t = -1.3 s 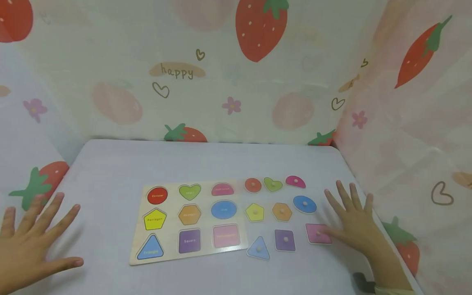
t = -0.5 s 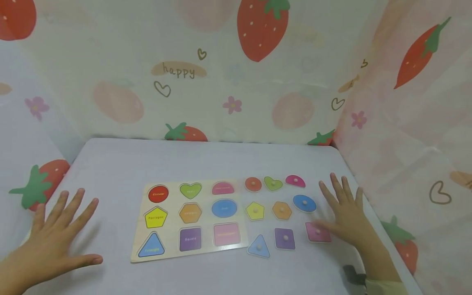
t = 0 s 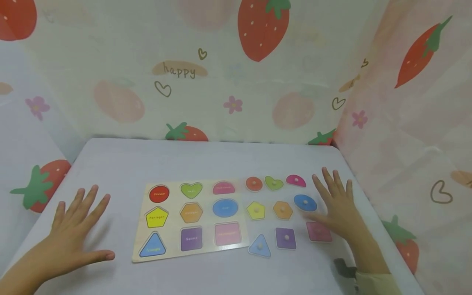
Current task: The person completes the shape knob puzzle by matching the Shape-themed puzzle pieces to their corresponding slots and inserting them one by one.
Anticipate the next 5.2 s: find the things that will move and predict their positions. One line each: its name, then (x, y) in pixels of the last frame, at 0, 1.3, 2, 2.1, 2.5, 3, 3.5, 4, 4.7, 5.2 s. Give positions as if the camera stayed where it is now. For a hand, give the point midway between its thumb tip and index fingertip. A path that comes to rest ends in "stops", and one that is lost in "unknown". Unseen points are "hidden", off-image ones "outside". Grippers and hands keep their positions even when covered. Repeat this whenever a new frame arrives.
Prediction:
red circle puzzle piece: (254, 184) (254, 184) (254, 184) (254, 184) (254, 184) (254, 184) (254, 184) (254, 184) (253, 184) (246, 177)
right hand: (302, 192) (281, 184) (263, 177) (261, 176) (256, 174) (251, 175) (249, 177) (248, 181) (247, 179) (242, 173)

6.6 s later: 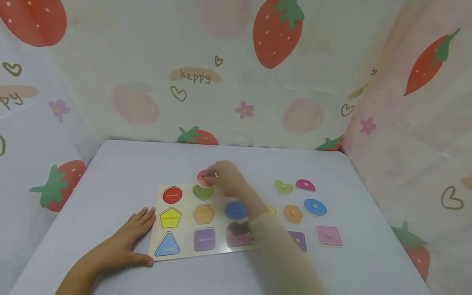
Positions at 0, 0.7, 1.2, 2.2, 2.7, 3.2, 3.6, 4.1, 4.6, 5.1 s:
red circle puzzle piece: (206, 179) (181, 188) (172, 189) (171, 196) stops
right hand: (204, 176) (181, 183) (173, 185) (172, 190) (174, 189) (191, 182) (207, 181) (223, 178) (257, 165) (274, 168)

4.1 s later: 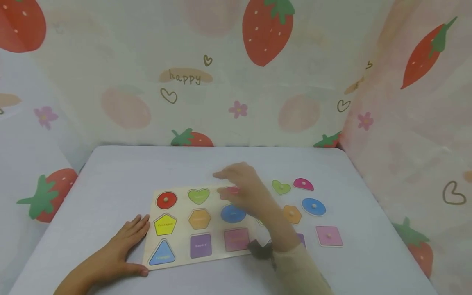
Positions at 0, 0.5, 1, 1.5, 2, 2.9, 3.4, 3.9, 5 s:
green heart puzzle piece: (281, 188) (281, 188) (281, 188) (281, 188) (280, 187) (273, 180) (265, 178) (254, 177) (199, 186)
right hand: (216, 181) (252, 166) (270, 168) (274, 175) (275, 183) (270, 177) (260, 175) (251, 176) (201, 183)

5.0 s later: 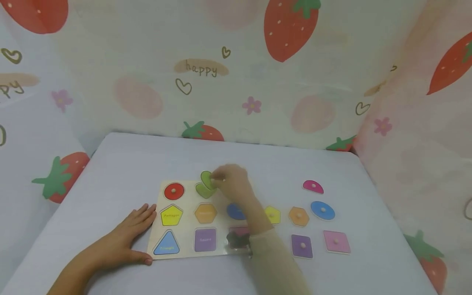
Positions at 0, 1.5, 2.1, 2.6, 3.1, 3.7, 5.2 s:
green heart puzzle piece: (209, 180) (204, 190) stops
right hand: (211, 178) (206, 185) (214, 184) (227, 187) (245, 177) (278, 169) (306, 181)

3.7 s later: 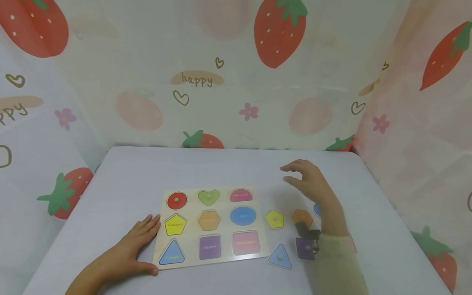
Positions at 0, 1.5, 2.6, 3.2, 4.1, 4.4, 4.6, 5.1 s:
pink semicircle puzzle piece: hidden (313, 187) (307, 171) (277, 164) (248, 177) (244, 181) (241, 184) (240, 192)
right hand: (277, 172) (307, 183) (301, 170) (275, 164) (247, 176) (243, 180) (242, 182) (239, 187)

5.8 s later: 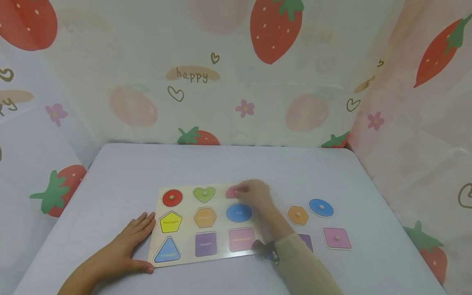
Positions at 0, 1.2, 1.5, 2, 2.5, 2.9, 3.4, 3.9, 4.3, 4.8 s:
yellow pentagon puzzle piece: (269, 216) (269, 216) (269, 216) (269, 216) (269, 216) (268, 216) (266, 213) (249, 206) (228, 202) (202, 201)
right hand: (233, 187) (240, 183) (249, 191) (263, 202) (265, 208) (264, 210) (263, 205) (247, 199) (227, 196) (204, 196)

